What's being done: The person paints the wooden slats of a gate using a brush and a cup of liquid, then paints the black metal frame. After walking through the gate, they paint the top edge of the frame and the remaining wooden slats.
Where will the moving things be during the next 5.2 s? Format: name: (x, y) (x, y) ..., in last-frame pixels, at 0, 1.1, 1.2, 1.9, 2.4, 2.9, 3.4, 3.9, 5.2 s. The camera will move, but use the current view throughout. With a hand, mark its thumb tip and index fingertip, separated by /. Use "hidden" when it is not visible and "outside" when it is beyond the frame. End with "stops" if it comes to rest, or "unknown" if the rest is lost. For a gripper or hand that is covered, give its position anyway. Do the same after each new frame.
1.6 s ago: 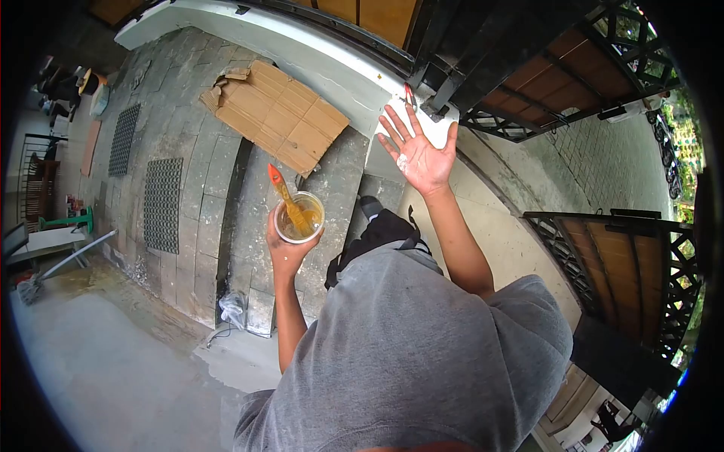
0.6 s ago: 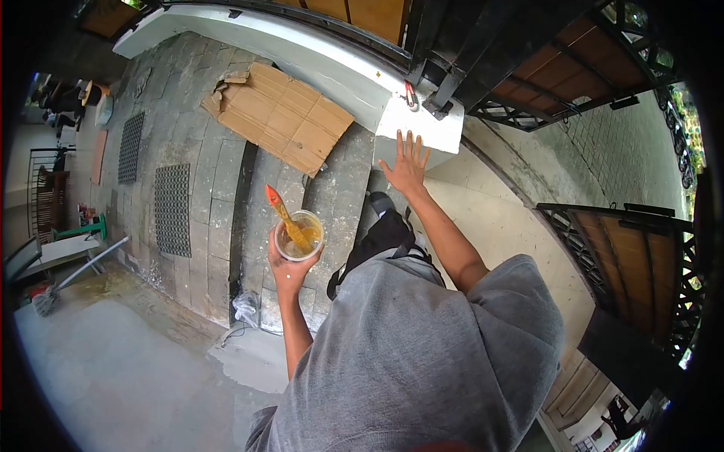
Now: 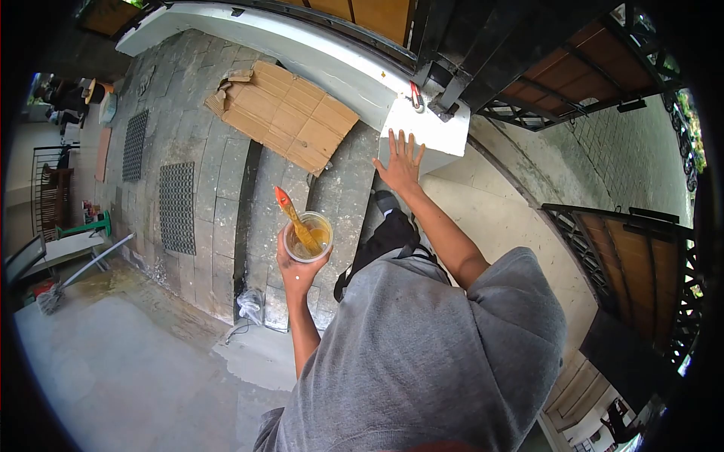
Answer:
clear plastic cup: (308, 237) (300, 242) (299, 244) (296, 260) (289, 277) (280, 224) (312, 180) (331, 170) (286, 355)
paintbrush with orange-tipped handle: (295, 219) (287, 223) (287, 225) (284, 242) (278, 263) (269, 208) (302, 162) (324, 148) (270, 350)

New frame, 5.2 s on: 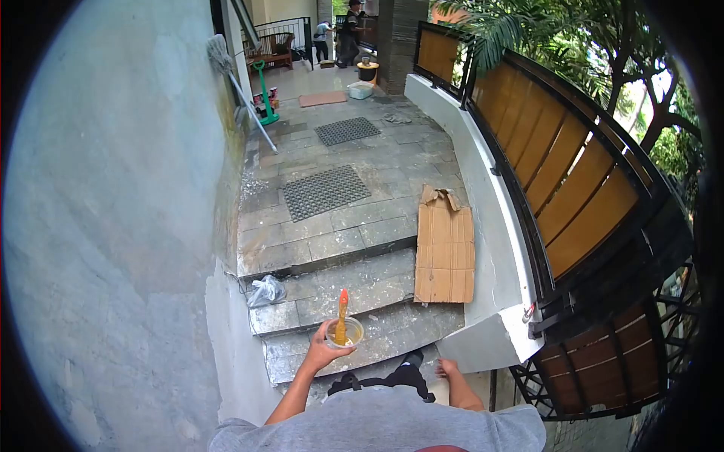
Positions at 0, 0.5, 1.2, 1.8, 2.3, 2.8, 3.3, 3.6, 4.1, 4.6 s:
clear plastic cup: (344, 334) (350, 340) (361, 340) (374, 308) (452, 181) (445, 151) (424, 82) (414, 60) (413, 35) (419, 22)
paintbrush with orange-tipped handle: (342, 318) (348, 323) (364, 324) (380, 295) (456, 171) (448, 144) (429, 68) (420, 45) (422, 17) (428, 13)
left hand: (354, 350)/(340, 321) (358, 358)/(347, 327) (363, 359)/(363, 326) (376, 326)/(377, 298) (453, 194)/(454, 171) (447, 158)/(446, 148) (424, 85)/(426, 79) (416, 63)/(415, 59) (414, 36)/(413, 34) (421, 25)/(417, 20)
right hand: (437, 359)/(436, 362) (381, 295)/(368, 302) (414, 340)/(418, 341) (454, 353)/(459, 358) (467, 268)/(467, 273) (472, 148)/(461, 154) (431, 63)/(427, 70) (420, 45)/(419, 45) (422, 15)/(423, 18) (431, 11)/(429, 15)

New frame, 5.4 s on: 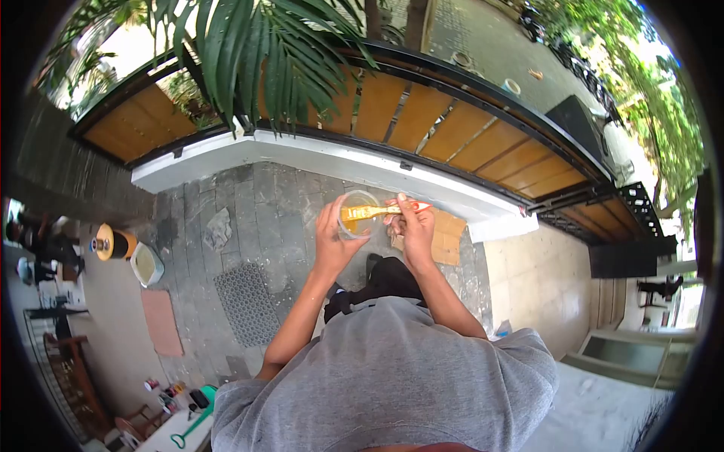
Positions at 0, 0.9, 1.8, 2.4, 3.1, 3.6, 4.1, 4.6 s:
clear plastic cup: (359, 214) (479, 92) (421, 49) (414, 32) (409, 35) (407, 36) (413, 38) (405, 38)
paintbrush with orange-tipped handle: (386, 210) (506, 103) (478, 74) (488, 66) (497, 70) (493, 64) (489, 60) (478, 57)
left hand: (368, 234)/(346, 195) (477, 106)/(462, 71) (423, 62)/(418, 37) (421, 45)/(412, 21) (416, 47)/(405, 24) (414, 50)/(404, 24) (418, 52)/(411, 26) (408, 53)/(405, 26)
right hand: (401, 196)/(386, 204) (545, 85)/(522, 84) (505, 75)/(492, 73) (502, 64)/(494, 68) (509, 63)/(503, 71) (501, 58)/(497, 65) (496, 53)/(492, 60) (481, 51)/(480, 58)

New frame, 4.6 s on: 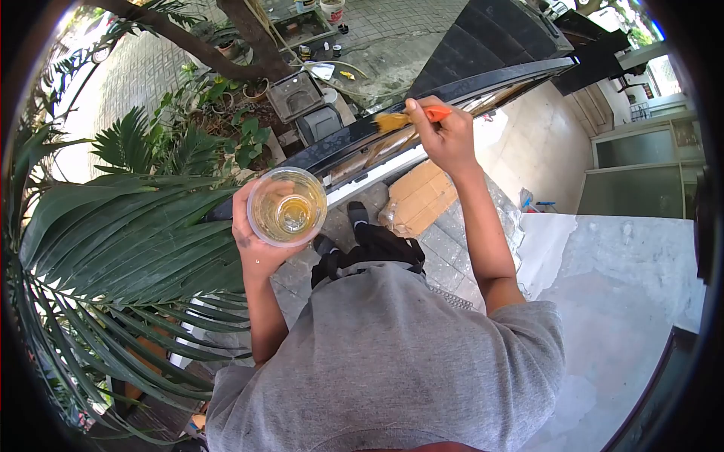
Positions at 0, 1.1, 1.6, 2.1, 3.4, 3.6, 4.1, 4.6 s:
clear plastic cup: (287, 208) (425, 204) (458, 171) (461, 154) (514, 172) (515, 169) (512, 174) (490, 167)
paintbrush with orange-tipped handle: (412, 118) (508, 80) (529, 69) (504, 70) (525, 85) (548, 79) (522, 83) (390, 111)
left hand: (316, 229)/(262, 180) (443, 228)/(409, 179) (465, 199)/(451, 149) (461, 180)/(457, 132) (515, 193)/(509, 151) (517, 192)/(511, 149) (514, 198)/(508, 151) (499, 203)/(480, 139)
right hand: (412, 102)/(414, 111) (508, 69)/(507, 78) (533, 61)/(534, 68) (526, 62)/(515, 66) (537, 78)/(528, 85) (562, 76)/(552, 83) (539, 80)/(528, 83) (398, 94)/(393, 105)

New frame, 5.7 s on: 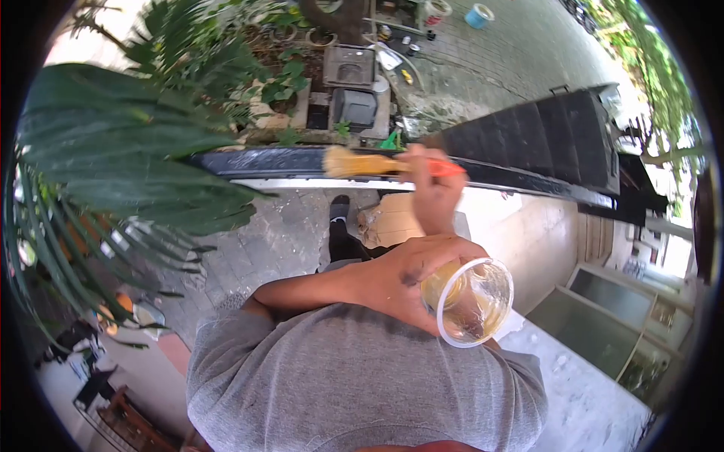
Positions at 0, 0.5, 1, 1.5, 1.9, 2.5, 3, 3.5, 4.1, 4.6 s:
clear plastic cup: (468, 299) (487, 296) (477, 285) (479, 294) (480, 296) (485, 285) (502, 295) (528, 298) (562, 298) (563, 295)
paintbrush with orange-tipped handle: (394, 165) (389, 154) (349, 145) (273, 143) (247, 149) (402, 155) (573, 204) (571, 206) (601, 212) (611, 223)
left hand: (447, 334)/(484, 264) (464, 329)/(509, 259) (455, 324)/(494, 243) (456, 330)/(490, 246) (457, 336)/(492, 251) (464, 326)/(498, 242) (482, 324)/(522, 264) (507, 323)/(545, 275) (552, 318)/(570, 279) (555, 313)/(569, 279)
right hand: (412, 151)/(402, 158) (404, 137)/(398, 146) (356, 132)/(354, 136) (264, 137)/(268, 139) (249, 135)/(252, 135) (421, 136)/(414, 143) (589, 201)/(581, 207) (588, 205)/(577, 208) (612, 212)/(605, 215) (619, 223)/(612, 225)

